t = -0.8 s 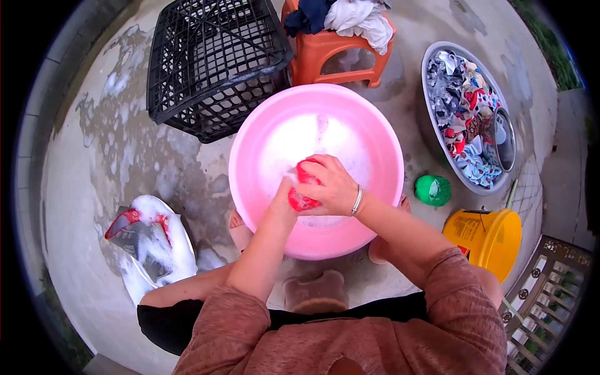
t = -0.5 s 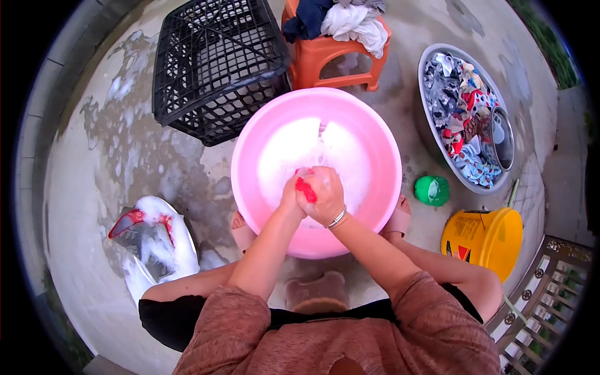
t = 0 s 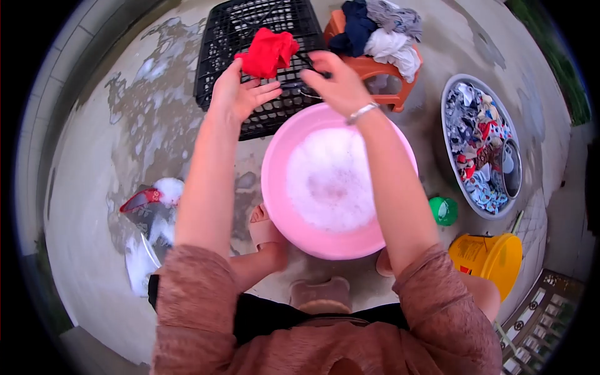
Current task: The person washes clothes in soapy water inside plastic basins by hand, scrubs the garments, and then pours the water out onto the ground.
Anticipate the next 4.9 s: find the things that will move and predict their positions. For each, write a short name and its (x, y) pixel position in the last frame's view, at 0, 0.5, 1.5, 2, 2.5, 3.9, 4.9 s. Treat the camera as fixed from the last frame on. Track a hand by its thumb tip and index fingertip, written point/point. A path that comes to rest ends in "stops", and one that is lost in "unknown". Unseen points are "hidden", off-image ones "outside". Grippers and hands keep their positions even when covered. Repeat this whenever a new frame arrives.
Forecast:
pink plastic basin: (337, 181) (337, 180) (260, 182) (221, 183) (190, 193) (121, 207) (151, 139)
grey mat with red trim: (152, 216) (152, 216) (152, 216) (152, 216) (157, 230) (160, 234) (150, 225)
left hand: (248, 62)/(256, 65) (261, 197)/(265, 193) (185, 231)/(198, 226) (180, 229)/(190, 226) (180, 238)/(176, 236) (186, 249)/(187, 245) (181, 238)/(180, 234)
right hand: (311, 80)/(321, 64) (403, 189)/(406, 181) (346, 150)/(340, 123) (206, 150)/(204, 131) (164, 158)/(161, 144) (97, 212)/(92, 200) (170, 138)/(166, 130)

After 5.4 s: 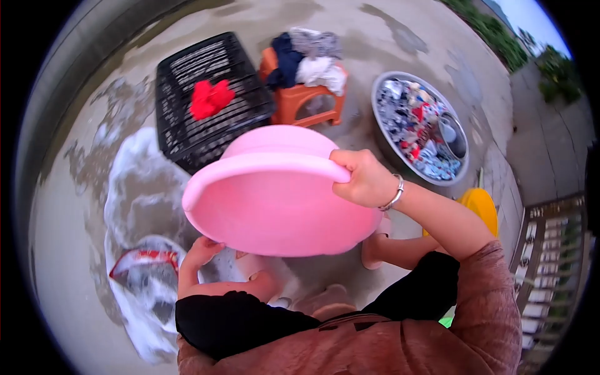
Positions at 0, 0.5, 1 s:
pink plastic basin: (283, 195) (332, 203) (318, 191)
left hand: (223, 244)/(223, 239) (252, 213)/(253, 207) (257, 211)/(256, 209)
right hand: (340, 182)/(334, 171) (404, 183)/(402, 172) (469, 201)/(467, 206)

